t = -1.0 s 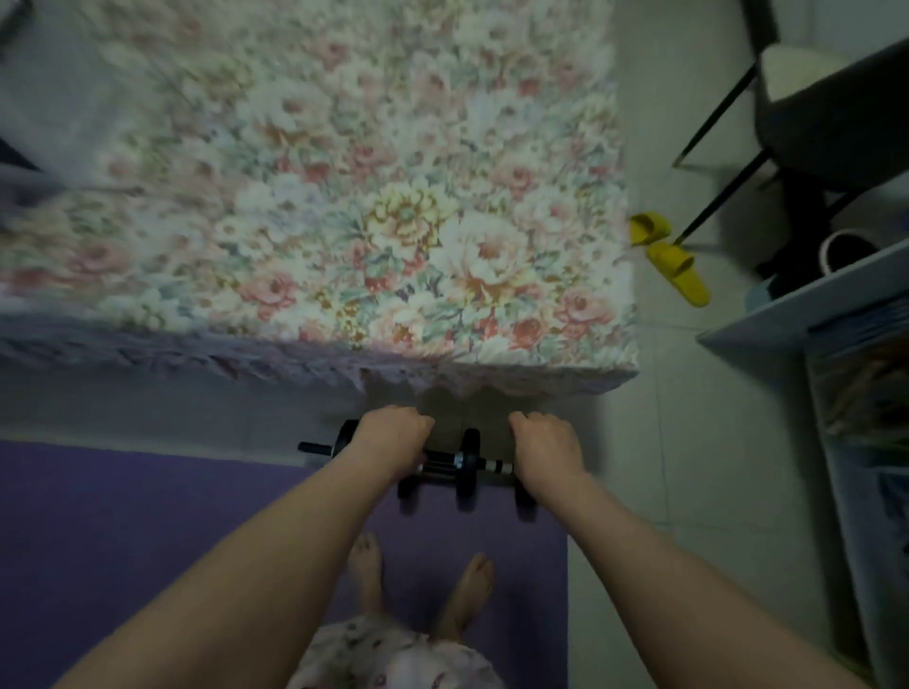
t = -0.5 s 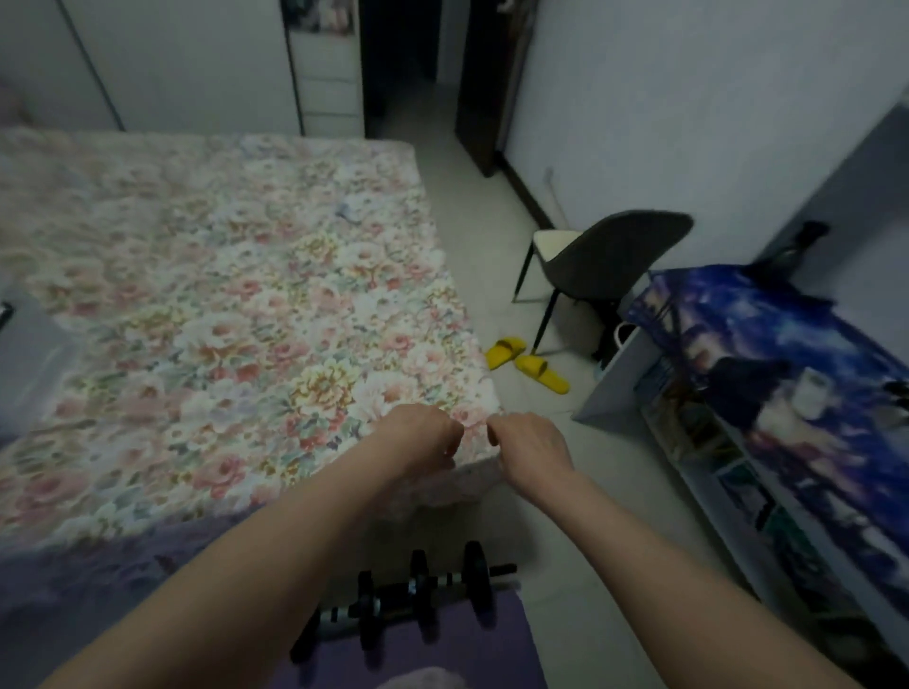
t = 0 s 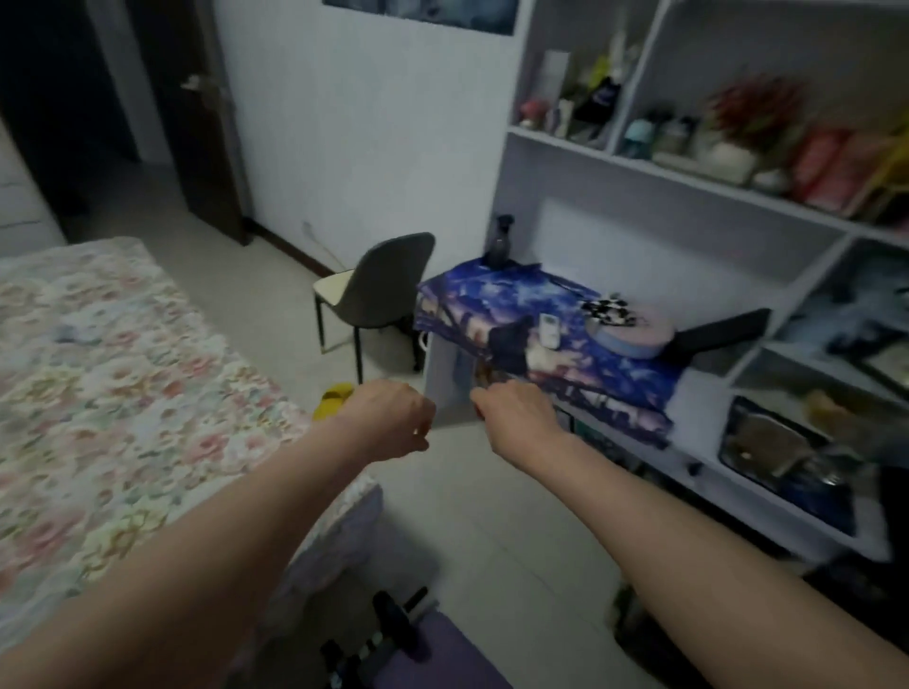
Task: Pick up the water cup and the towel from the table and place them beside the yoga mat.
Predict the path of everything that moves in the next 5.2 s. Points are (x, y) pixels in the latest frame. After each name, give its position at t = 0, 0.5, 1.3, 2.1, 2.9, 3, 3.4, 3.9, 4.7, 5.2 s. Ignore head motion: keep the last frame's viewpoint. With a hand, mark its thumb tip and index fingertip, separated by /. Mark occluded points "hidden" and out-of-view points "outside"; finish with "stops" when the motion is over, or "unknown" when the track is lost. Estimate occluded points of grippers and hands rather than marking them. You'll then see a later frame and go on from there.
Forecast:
brown towel with white trim: (768, 445) (768, 445) (768, 445) (767, 425) (539, 572) (494, 661) outside hidden hidden hidden
clear glass water cup: (824, 469) (824, 469) (824, 469) (806, 441) (553, 485) (516, 530) outside hidden hidden hidden
left hand: (430, 443)/(423, 426) (680, 434)/(683, 417) (810, 447)/(822, 425) (776, 444)/(797, 412) (573, 621)/(569, 551) outside/(525, 641) outside unknown
right hand: (498, 413)/(481, 405) (750, 427)/(734, 409) (857, 451)/(903, 457) (834, 423)/(858, 415) (637, 532)/(625, 479) (603, 599)/(587, 532) outside unknown

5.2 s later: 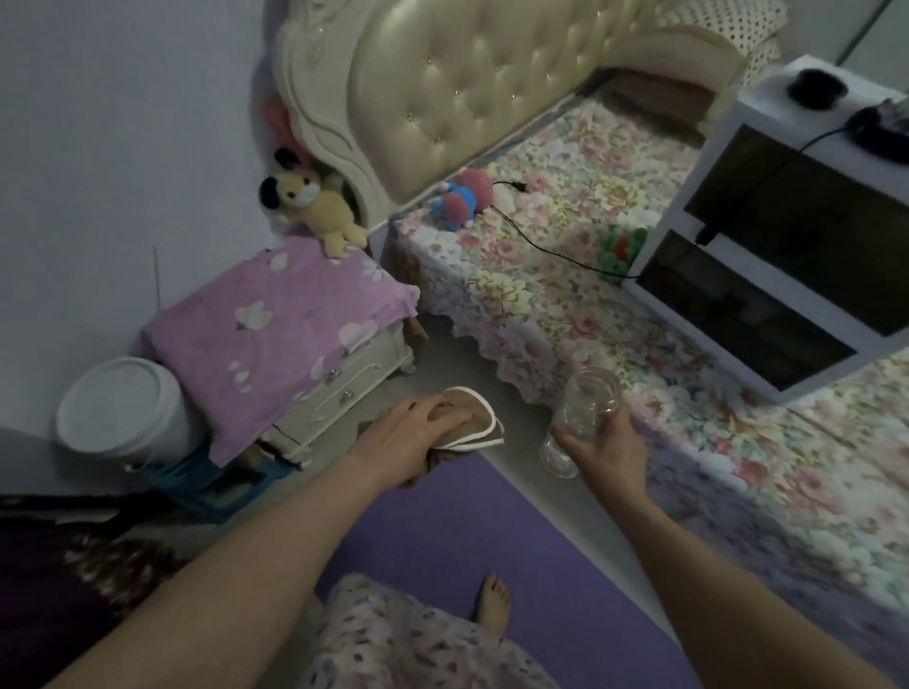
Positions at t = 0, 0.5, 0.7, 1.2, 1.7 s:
brown towel with white trim: (452, 428) (449, 394) (460, 412) (494, 440) (509, 452)
clear glass water cup: (579, 419) (535, 412) (532, 426) (530, 458) (551, 471)
left hand: (430, 456)/(469, 413) (424, 403)/(463, 387) (439, 425)/(471, 407) (474, 442)/(505, 430) (501, 470)/(523, 460)
right hand: (554, 432)/(597, 404) (511, 419)/(545, 414) (512, 431)/(542, 427) (517, 461)/(538, 460) (537, 469)/(558, 468)

